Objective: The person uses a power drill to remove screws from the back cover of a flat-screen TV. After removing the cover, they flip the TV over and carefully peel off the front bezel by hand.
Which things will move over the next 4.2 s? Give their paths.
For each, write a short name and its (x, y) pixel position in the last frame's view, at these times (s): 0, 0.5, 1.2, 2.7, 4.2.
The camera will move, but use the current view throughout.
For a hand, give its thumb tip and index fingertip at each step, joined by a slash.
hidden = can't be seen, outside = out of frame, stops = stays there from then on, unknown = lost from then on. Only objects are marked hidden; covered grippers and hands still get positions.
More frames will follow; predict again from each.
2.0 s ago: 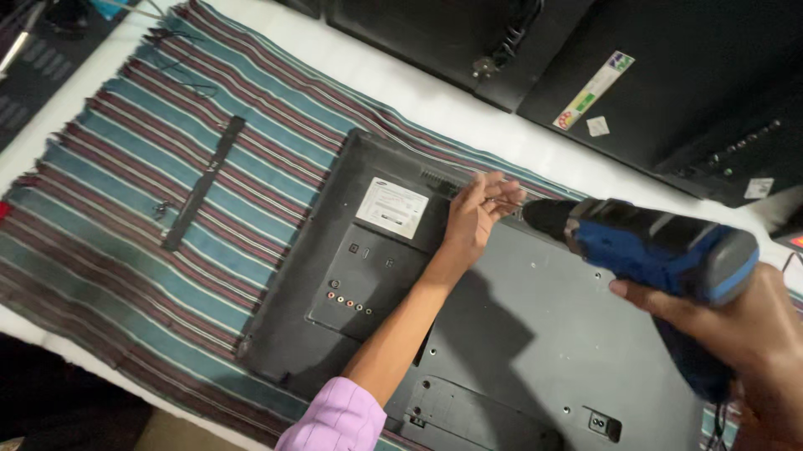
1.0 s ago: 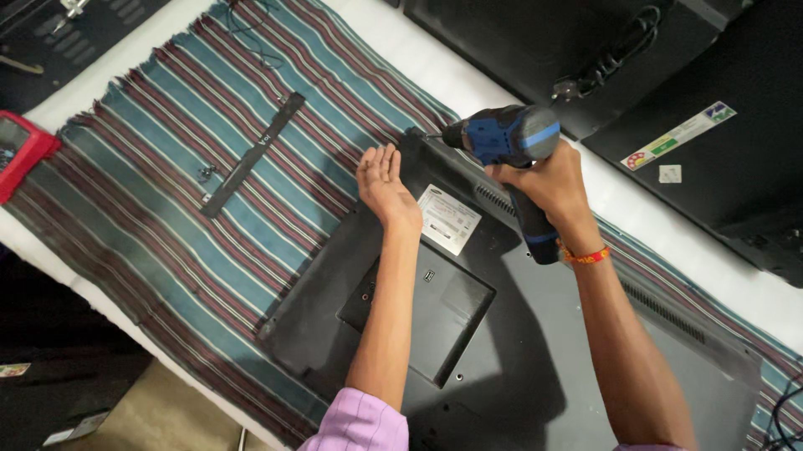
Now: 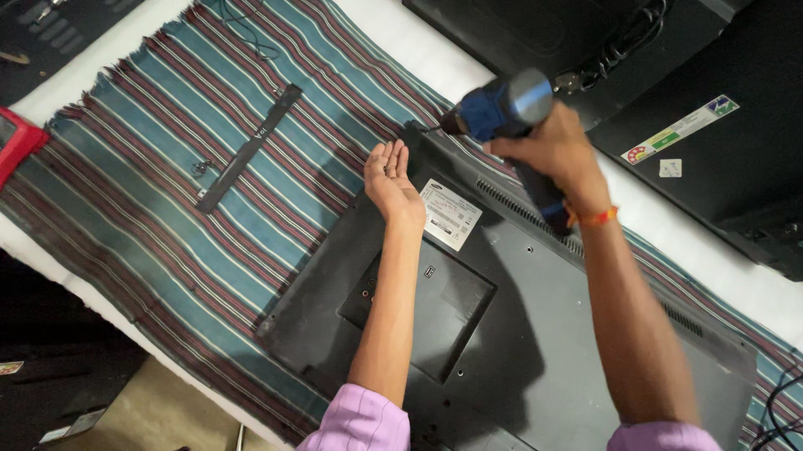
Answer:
blue and black cordless drill: (508, 119) (497, 56) (600, 250) outside outside
left hand: (377, 156)/(381, 146) (376, 155)/(380, 143) (423, 119)/(451, 149) (354, 306)/(354, 281) (355, 414)/(361, 334)
right hand: (491, 149)/(507, 131) (482, 100)/(491, 85) (553, 263)/(590, 206) outside outside

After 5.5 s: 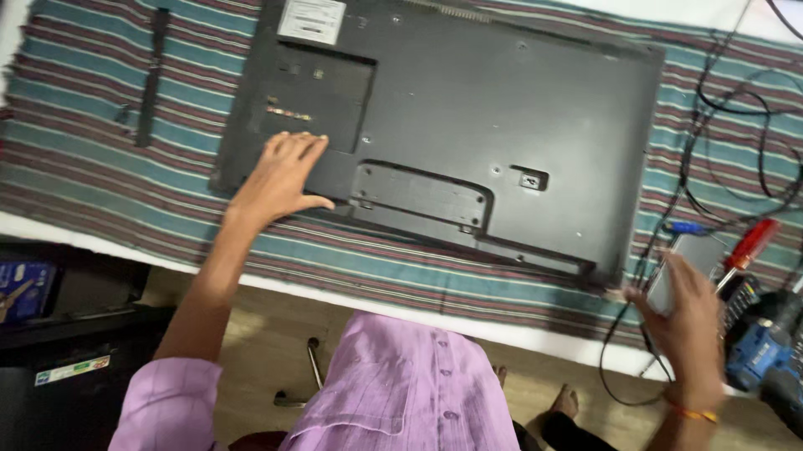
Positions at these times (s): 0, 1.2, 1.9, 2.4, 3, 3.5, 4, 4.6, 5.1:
black plastic TV back cover: (439, 135) (436, 115) outside outside outside outside hidden hidden hidden
left hand: (332, 208)/(322, 137) (327, 204)/(306, 128) outside unknown
right hand: (629, 295)/(665, 258) (517, 254)/(539, 175) outside unknown

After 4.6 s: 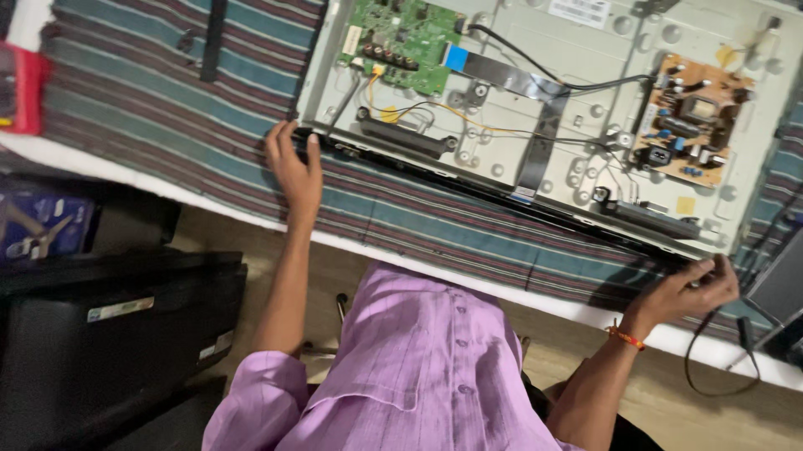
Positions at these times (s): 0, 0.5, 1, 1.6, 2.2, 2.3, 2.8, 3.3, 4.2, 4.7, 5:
left hand: (311, 136)/(294, 122) (351, 151)/(306, 119) (365, 155)/(307, 121) (362, 154)/(301, 121) (353, 158)/(292, 122) (350, 158)/(289, 122) (340, 165)/(286, 126) (354, 157)/(293, 121) (321, 134)/(302, 134) (364, 158)/(340, 152) (338, 147)/(318, 136)
right hand: (719, 258)/(723, 255) (696, 256)/(717, 250) (699, 258)/(723, 250) (691, 261)/(712, 256) (643, 267)/(674, 259) (608, 262)/(638, 250) (584, 257)/(624, 243) (591, 255)/(623, 244) (742, 254)/(718, 270) (744, 253)/(727, 253) (744, 253)/(727, 257)

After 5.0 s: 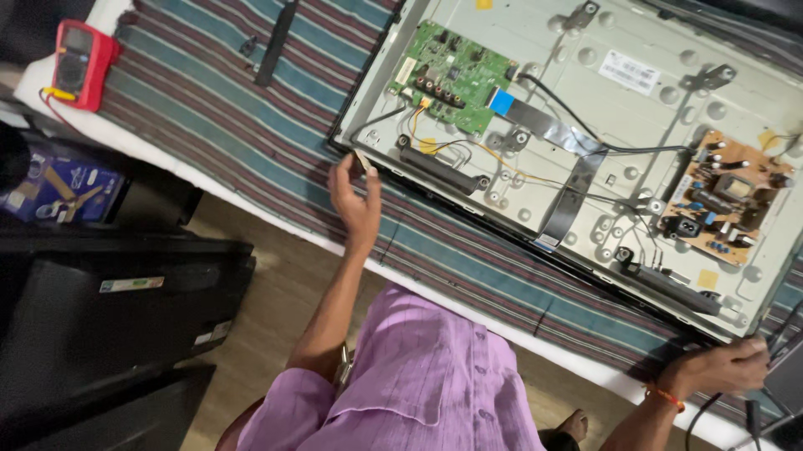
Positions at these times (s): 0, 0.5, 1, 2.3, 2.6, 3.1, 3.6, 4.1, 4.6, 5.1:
Samsung flat-screen TV: (581, 140) (595, 134) (594, 134) (600, 149) (704, 193) outside outside outside outside (537, 194)
left hand: (374, 169)/(356, 155) (367, 117)/(357, 90) (334, 92)/(328, 123) (385, 78)/(381, 101) (417, 133)/(426, 160) (602, 260)/(613, 282) (618, 296)/(635, 322) (636, 218)/(618, 236) outside (363, 35)/(409, 48)
right hand: (768, 341)/(749, 341) (760, 338)/(769, 335) (756, 320)/(746, 322) outside outside outside outside (545, 434)/(567, 411) (467, 396)/(492, 366) (350, 124)/(371, 90)

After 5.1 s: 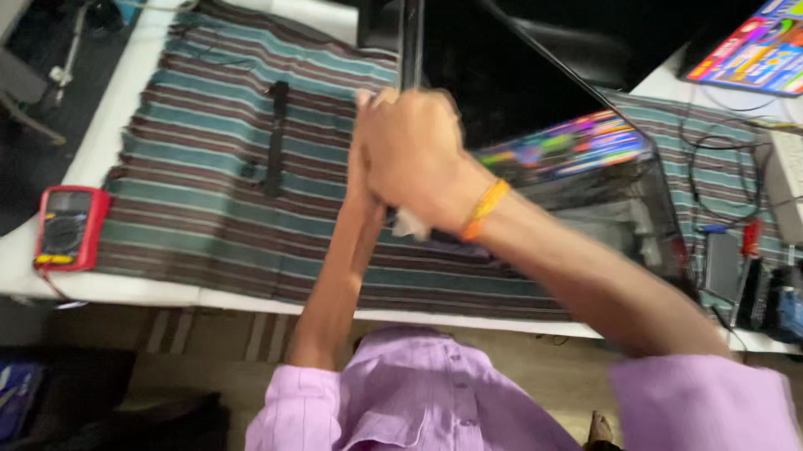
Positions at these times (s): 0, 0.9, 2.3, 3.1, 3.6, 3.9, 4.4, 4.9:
Samsung flat-screen TV: (533, 157) (497, 202) (450, 191) (434, 205) (435, 200) (436, 204) (454, 212) (488, 215)
left hand: (366, 100)/(404, 100) (307, 197)/(309, 188) (375, 303)/(377, 276) (222, 242)/(209, 242) (211, 245)/(196, 243) (202, 252)/(191, 255) (232, 248)/(222, 256) (308, 136)/(287, 152)
right hand: (381, 158)/(392, 129) (480, 331)/(498, 291) (556, 330)/(564, 311) (642, 316)/(646, 313) (639, 324)/(644, 322) (638, 332)/(637, 329) (640, 333)/(644, 341) (458, 179)/(460, 164)

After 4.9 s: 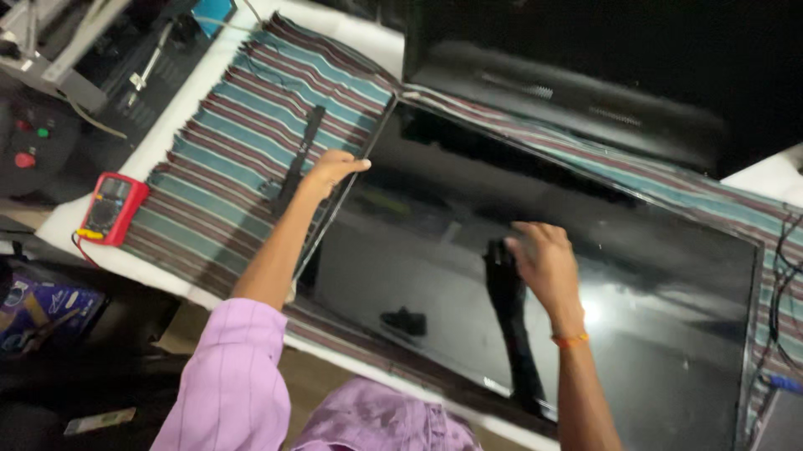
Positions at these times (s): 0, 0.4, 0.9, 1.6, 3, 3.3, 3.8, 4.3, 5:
Samsung flat-screen TV: (533, 288) (514, 266) stops
left hand: (374, 161)/(351, 172) (393, 142)/(365, 144) (400, 140)/(392, 141) (398, 130)/(383, 114) (460, 156)/(451, 149) (464, 146)/(456, 136) (467, 140)/(457, 130) (476, 131)/(458, 115) (648, 221)/(633, 214)
right hand: (510, 241)/(518, 225) (441, 134)/(446, 110) (419, 126)/(417, 123) (459, 145)/(465, 142) (470, 157)/(473, 151) (488, 170)/(490, 156) (523, 163)/(530, 156) (609, 190)/(619, 183) (643, 221)/(631, 217)

